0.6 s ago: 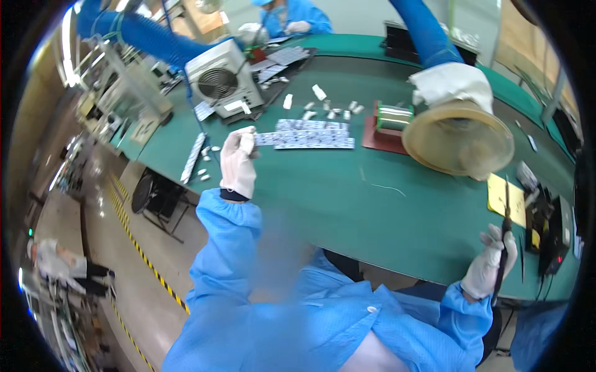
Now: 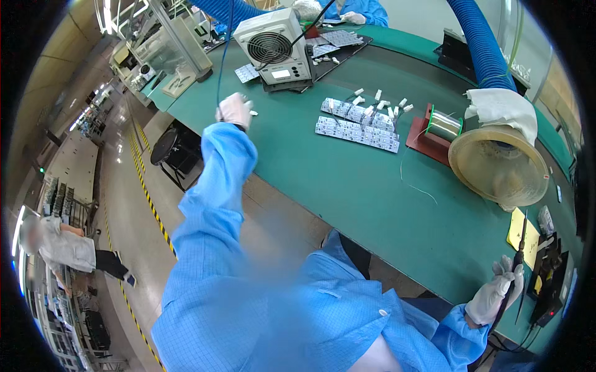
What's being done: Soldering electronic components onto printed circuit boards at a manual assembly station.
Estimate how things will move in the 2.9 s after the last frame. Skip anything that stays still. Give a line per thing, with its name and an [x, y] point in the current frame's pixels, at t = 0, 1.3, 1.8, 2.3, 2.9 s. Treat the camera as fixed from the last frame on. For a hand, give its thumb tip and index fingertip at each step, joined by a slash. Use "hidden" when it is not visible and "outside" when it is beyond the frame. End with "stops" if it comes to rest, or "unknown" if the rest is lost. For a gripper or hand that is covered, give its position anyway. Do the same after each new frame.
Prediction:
white circuit board strip with three wired connectors: hidden [462, 221] [452, 231] [454, 232] [458, 237]
left hand: [249, 103]/[241, 105] [467, 206]/[470, 204] [458, 215]/[458, 215] [463, 229]/[467, 206] [437, 249]/[459, 207]
right hand: [510, 280]/[517, 265] [472, 276]/[499, 283] [488, 273]/[494, 273] [486, 275]/[496, 277] [488, 279]/[516, 281]

